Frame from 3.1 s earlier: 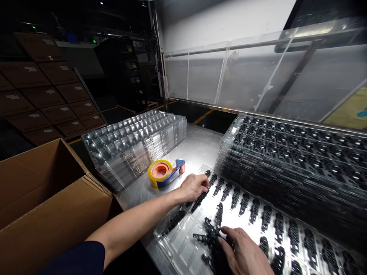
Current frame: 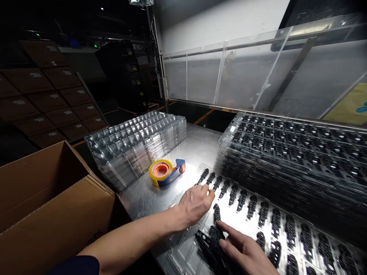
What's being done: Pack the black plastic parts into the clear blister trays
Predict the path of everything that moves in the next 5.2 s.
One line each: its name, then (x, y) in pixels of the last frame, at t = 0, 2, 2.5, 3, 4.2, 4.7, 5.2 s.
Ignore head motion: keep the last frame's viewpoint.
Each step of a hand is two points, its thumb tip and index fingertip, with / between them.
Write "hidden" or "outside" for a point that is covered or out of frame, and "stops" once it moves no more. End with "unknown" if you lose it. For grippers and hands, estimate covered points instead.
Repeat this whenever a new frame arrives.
black plastic part: hidden hidden (204, 216) (186, 227) (182, 230) hidden hidden
black plastic part: hidden hidden hidden hidden (230, 267) (236, 257) (241, 249)
left hand: (204, 197)/(209, 199) (222, 220)/(231, 223) (196, 218)/(201, 219) (178, 233)/(180, 236) (220, 261)/(230, 268) (221, 236)/(226, 237) (228, 243)/(225, 243)
right hand: (220, 237)/(214, 223) (241, 248)/(232, 240) (237, 247)/(235, 242) (210, 212)/(208, 210) (222, 267)/(219, 258) unknown

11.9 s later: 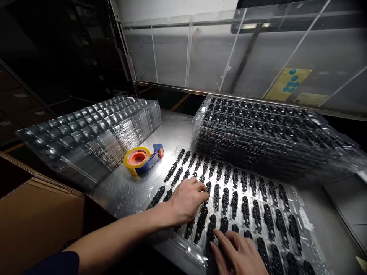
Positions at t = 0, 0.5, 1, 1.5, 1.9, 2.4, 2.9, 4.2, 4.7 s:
left hand: (203, 199)/(207, 201) (206, 190)/(210, 187) (207, 225)/(205, 218) (206, 221)/(206, 222) (204, 191)/(204, 190) (202, 190)/(204, 190) (203, 191)/(204, 190) (150, 200)/(150, 189) (149, 205)/(151, 192)

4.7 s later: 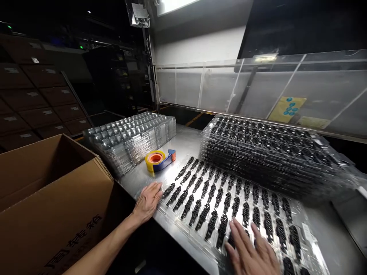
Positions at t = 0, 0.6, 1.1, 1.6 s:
right hand: (224, 247)/(226, 222) (204, 230)/(204, 210) (179, 209)/(182, 195) (206, 230)/(209, 213)

